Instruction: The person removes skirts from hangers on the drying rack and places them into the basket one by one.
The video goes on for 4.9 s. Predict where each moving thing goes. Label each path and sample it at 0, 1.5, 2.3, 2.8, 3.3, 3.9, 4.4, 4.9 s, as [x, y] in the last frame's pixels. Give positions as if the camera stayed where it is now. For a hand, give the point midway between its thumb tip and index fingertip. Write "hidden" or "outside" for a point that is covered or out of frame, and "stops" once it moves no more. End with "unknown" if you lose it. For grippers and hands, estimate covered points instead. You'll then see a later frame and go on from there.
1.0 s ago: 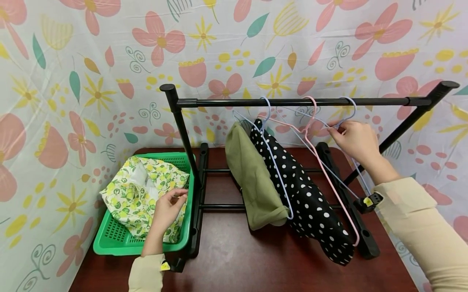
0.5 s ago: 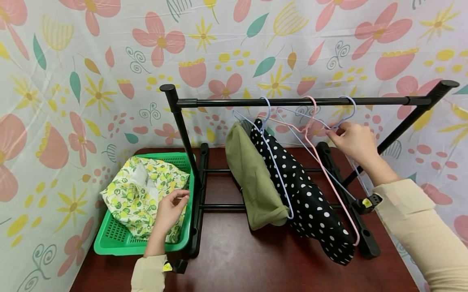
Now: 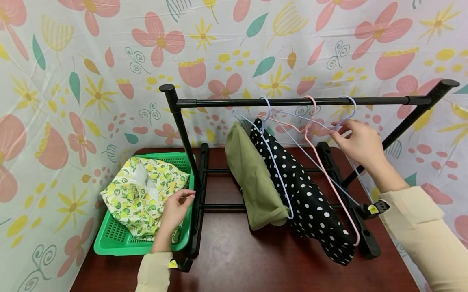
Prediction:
left hand: [202, 194] [216, 184] [235, 187] [240, 188] [241, 188] stops
right hand: [343, 132] [317, 133] [292, 131] [279, 132] [271, 129] [269, 137] [265, 133] [265, 130]

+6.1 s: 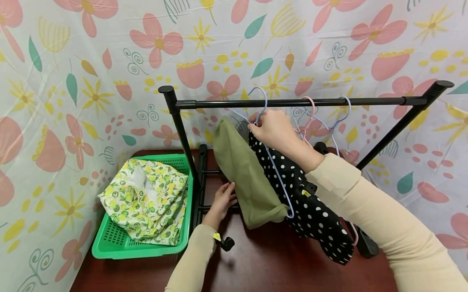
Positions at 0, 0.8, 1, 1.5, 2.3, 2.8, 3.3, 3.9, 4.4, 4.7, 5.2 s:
olive green skirt: [246, 177] [246, 178] [245, 179] [243, 178] [240, 175] [239, 174] [237, 173] [234, 169] [230, 166] [228, 164] [225, 164]
light blue wire hanger: [264, 144] [266, 145] [267, 146] [270, 145] [274, 144] [274, 144] [275, 145] [274, 146] [277, 142] [278, 141] [281, 142]
left hand: [239, 182] [237, 181] [237, 182] [234, 184] [222, 177] [218, 170] [218, 161] [213, 152] [206, 149] [201, 148] [192, 148]
right hand: [262, 129] [261, 129] [261, 127] [262, 125] [276, 129] [275, 131] [276, 132] [271, 128] [273, 121] [275, 120] [284, 124]

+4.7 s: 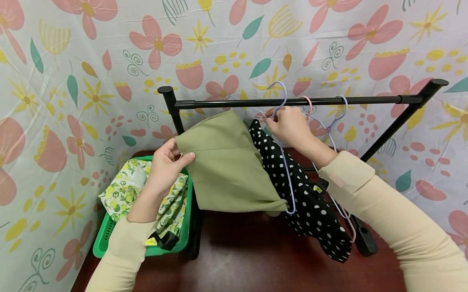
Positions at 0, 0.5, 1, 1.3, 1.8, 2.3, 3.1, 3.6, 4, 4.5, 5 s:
olive green skirt: [227, 164] [224, 163] [219, 161] [217, 159] [215, 159] [213, 160] [156, 184] [134, 192] [123, 195] [124, 203] [143, 199]
light blue wire hanger: [276, 140] [279, 140] [281, 141] [282, 142] [284, 143] [287, 143] [288, 147] stops
left hand: [200, 147] [192, 148] [177, 149] [169, 148] [158, 148] [143, 146] [110, 139] [73, 145] [48, 157] [84, 154] [122, 149]
right hand: [273, 119] [282, 123] [283, 125] [285, 124] [279, 120] [289, 126] [289, 128] [287, 128] [290, 129] stops

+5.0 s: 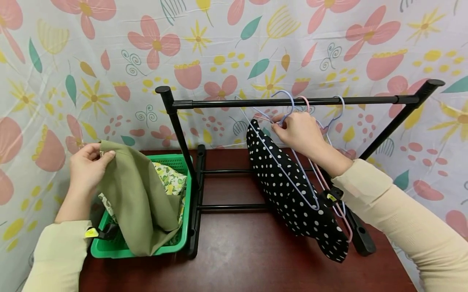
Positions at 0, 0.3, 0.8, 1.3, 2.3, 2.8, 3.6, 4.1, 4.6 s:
olive green skirt: [140, 199] [149, 198] [157, 199] [156, 201] [159, 203] stops
light blue wire hanger: [287, 148] [287, 150] [288, 148] [289, 147] [298, 146] [306, 146] [315, 148] [321, 148] [330, 147]
left hand: [120, 149] [138, 151] [147, 158] [142, 164] [160, 180] [165, 192] [166, 194] [167, 190] [173, 186]
right hand: [288, 130] [281, 129] [283, 130] [279, 126] [284, 125] [292, 122] [306, 128] [314, 128] [327, 128]

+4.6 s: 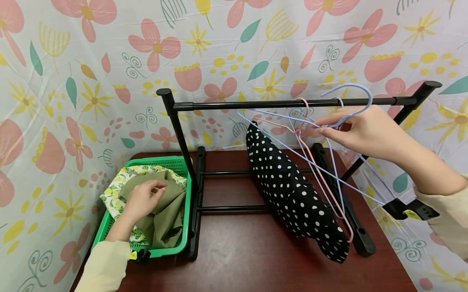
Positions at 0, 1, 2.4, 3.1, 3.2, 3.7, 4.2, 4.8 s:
light blue wire hanger: [330, 148] [343, 147] [361, 138] [383, 138] [386, 139] [387, 148] [379, 157] [378, 166]
left hand: [173, 187] [179, 185] [179, 186] [181, 183] [182, 183] [185, 182] stops
right hand: [326, 129] [355, 133] [392, 140] [414, 140] [416, 142] [417, 152] [411, 164] [408, 176]

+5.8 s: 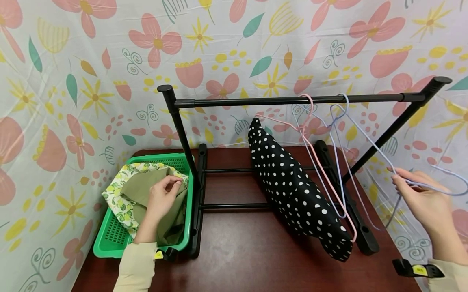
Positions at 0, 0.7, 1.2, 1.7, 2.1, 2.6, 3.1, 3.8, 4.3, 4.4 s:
light blue wire hanger: [373, 168] [368, 161] [361, 153] [356, 144] [354, 141] [351, 139] [347, 140] [341, 143] stops
left hand: [189, 181] [194, 176] [200, 174] [202, 176] [203, 176] [207, 177] [210, 178] [215, 179] stops
right hand: [402, 173] [390, 159] [378, 146] [369, 133] [361, 125] [356, 120] [353, 122] [347, 125] stops

